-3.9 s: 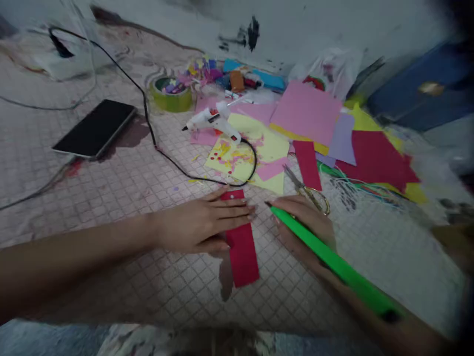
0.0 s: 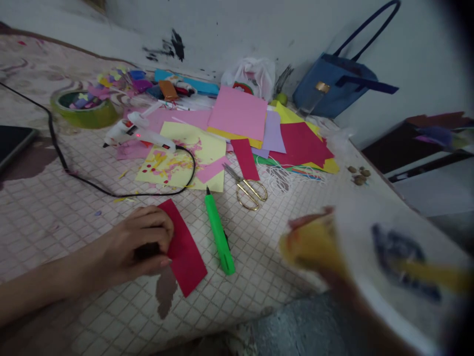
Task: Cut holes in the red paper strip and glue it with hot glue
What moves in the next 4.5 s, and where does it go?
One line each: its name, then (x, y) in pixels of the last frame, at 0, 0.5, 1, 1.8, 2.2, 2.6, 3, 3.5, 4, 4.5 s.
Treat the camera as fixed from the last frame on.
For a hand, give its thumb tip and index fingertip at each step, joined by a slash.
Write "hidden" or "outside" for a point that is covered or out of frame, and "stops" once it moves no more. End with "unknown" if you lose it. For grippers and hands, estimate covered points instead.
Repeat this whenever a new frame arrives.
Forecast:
green utility knife: (219, 232) (219, 232) (219, 232) (247, 195) (221, 207) (237, 221) (234, 240) (240, 250) (242, 260) (245, 262)
left hand: (174, 252)/(160, 257) (169, 243)/(169, 248) (169, 238)/(175, 235) (174, 259)/(187, 218) (177, 260)/(185, 218) (175, 257)/(184, 222) (178, 258)/(184, 223) (171, 309)/(181, 313) (180, 325)/(200, 292) (181, 317)/(200, 291)

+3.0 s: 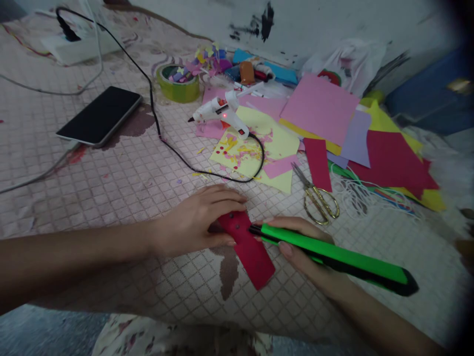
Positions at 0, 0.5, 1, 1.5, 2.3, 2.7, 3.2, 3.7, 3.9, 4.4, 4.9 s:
red paper strip with holes: (247, 242) (241, 235) (240, 233) (240, 232) (239, 233) (241, 232) (240, 233) (239, 232) (240, 233) (247, 242) (245, 240)
green utility knife: (330, 256) (339, 272) (337, 283) (337, 286) (337, 288) (336, 282) (335, 289) (335, 287) (337, 291) (338, 222) (338, 215)
left hand: (240, 245)/(250, 213) (240, 296)/(245, 302) (242, 313)/(257, 287) (242, 306)/(256, 286) (242, 298)/(255, 286) (242, 298)/(254, 287) (243, 298)/(255, 286) (242, 297)/(256, 286) (242, 298)/(255, 286) (237, 247)/(256, 227) (241, 238)/(249, 221)
right hand: (274, 241)/(265, 228) (273, 247)/(263, 236) (271, 249)/(259, 241) (270, 251)/(258, 242) (268, 251)/(255, 241) (269, 248)/(257, 240) (266, 251)/(254, 241) (267, 250)/(253, 240) (266, 251)/(253, 242) (287, 209)/(282, 199) (297, 204)/(291, 194)

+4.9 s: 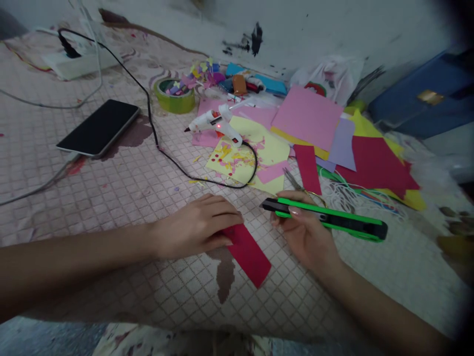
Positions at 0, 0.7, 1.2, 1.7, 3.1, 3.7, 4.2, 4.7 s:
red paper strip with holes: (241, 244) (240, 240) (236, 233) (228, 233) stops
green utility knife: (324, 218) (316, 273) (336, 243) (323, 272) (322, 274) (318, 277) (320, 275) (316, 280)
left hand: (237, 242)/(244, 225) (230, 245)/(233, 224) (230, 264)/(231, 256) (233, 281)/(234, 273) (235, 285)/(235, 275) stops
right hand: (288, 208)/(282, 199) (297, 326)/(276, 326) (277, 234)/(269, 225) (263, 246)/(251, 237) (262, 244)/(250, 238) stops

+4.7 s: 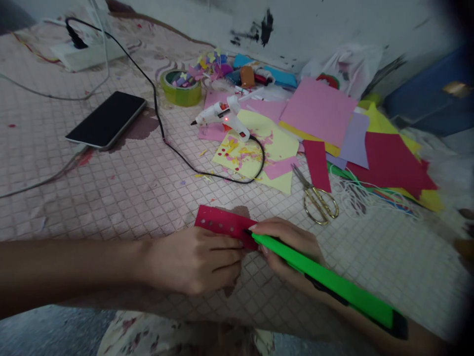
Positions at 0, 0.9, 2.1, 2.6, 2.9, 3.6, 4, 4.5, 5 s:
red paper strip with holes: (234, 227) (234, 227) (234, 227) (233, 227) (234, 228) (234, 230) (233, 218) (227, 234) (228, 242)
green utility knife: (326, 278) (332, 278) (331, 281) (330, 282) (336, 264) (343, 272) (347, 262) (328, 238) (327, 254)
left hand: (241, 280)/(241, 270) (242, 276)/(242, 269) (243, 277)/(242, 269) (242, 277)/(241, 270) (241, 277)/(241, 270) (226, 238)/(230, 218) (218, 209)/(226, 205) (222, 232)/(219, 228) (224, 230)/(219, 226)
right hand: (266, 243)/(253, 234) (267, 243)/(256, 235) (267, 243)/(254, 234) (265, 243)/(253, 235) (271, 238)/(262, 230) (274, 242)/(266, 231) (277, 231)/(271, 222) (265, 217)/(259, 209) (262, 232)/(254, 223)

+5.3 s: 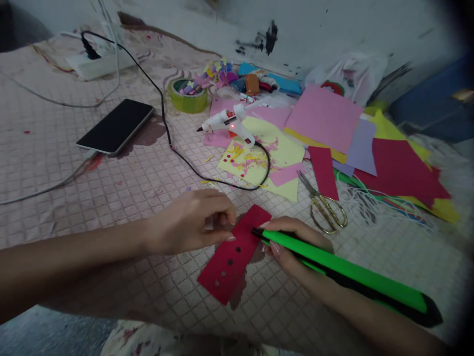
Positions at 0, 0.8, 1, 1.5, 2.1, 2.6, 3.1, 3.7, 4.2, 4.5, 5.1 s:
red paper strip with holes: (236, 253) (238, 256) (237, 256) (238, 256) (238, 257) (239, 257) (239, 257) (247, 255) (253, 262) stops
green utility knife: (344, 271) (342, 283) (342, 285) (340, 285) (346, 273) (345, 287) (346, 280) (349, 263) (326, 233) (344, 232) (359, 239)
left hand: (234, 236)/(229, 230) (218, 275)/(253, 257) (219, 275)/(252, 257) (219, 276)/(254, 258) (219, 277)/(250, 254) (221, 277)/(251, 253) (222, 278)/(251, 253) (235, 300)/(252, 276) (231, 324)/(267, 294) (233, 314)/(262, 289) (241, 269)/(265, 241)
right hand: (271, 242)/(263, 233) (271, 244)/(261, 239) (270, 245)/(260, 239) (270, 245)/(259, 240) (273, 243)/(265, 235) (272, 250)/(263, 240) (274, 244)/(266, 237) (282, 228)/(276, 216) (277, 220)/(273, 212) (292, 215)/(289, 206) (299, 214)/(298, 204)

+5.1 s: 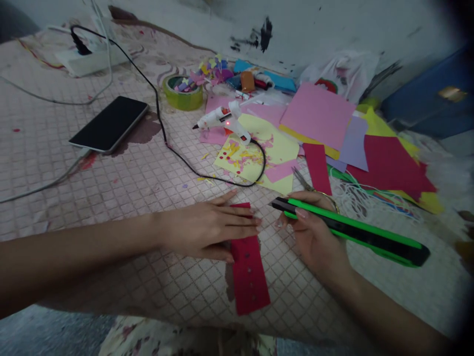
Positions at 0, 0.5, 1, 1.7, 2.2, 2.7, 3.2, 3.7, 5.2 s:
red paper strip with holes: (247, 258) (242, 253) (242, 254) (241, 256) (243, 256) (242, 256) (243, 256) (243, 256) (245, 248)
green utility knife: (348, 229) (340, 263) (321, 271) (314, 273) (316, 259) (316, 262) (316, 257) (313, 260) (333, 255)
left hand: (237, 262)/(260, 235) (239, 255)/(243, 220) (233, 244)/(239, 229) (233, 245)/(238, 229) (232, 238)/(239, 229) (230, 231)/(241, 227) (230, 237)/(239, 229) (229, 237)/(241, 229) (234, 249)/(237, 222)
right hand: (293, 208)/(291, 199) (269, 240)/(264, 230) (258, 242)/(247, 233) (254, 245)/(243, 234) (256, 240)/(245, 232) (257, 242)/(244, 232) (256, 240)/(244, 234) (254, 242)/(240, 235) (266, 234)/(259, 224)

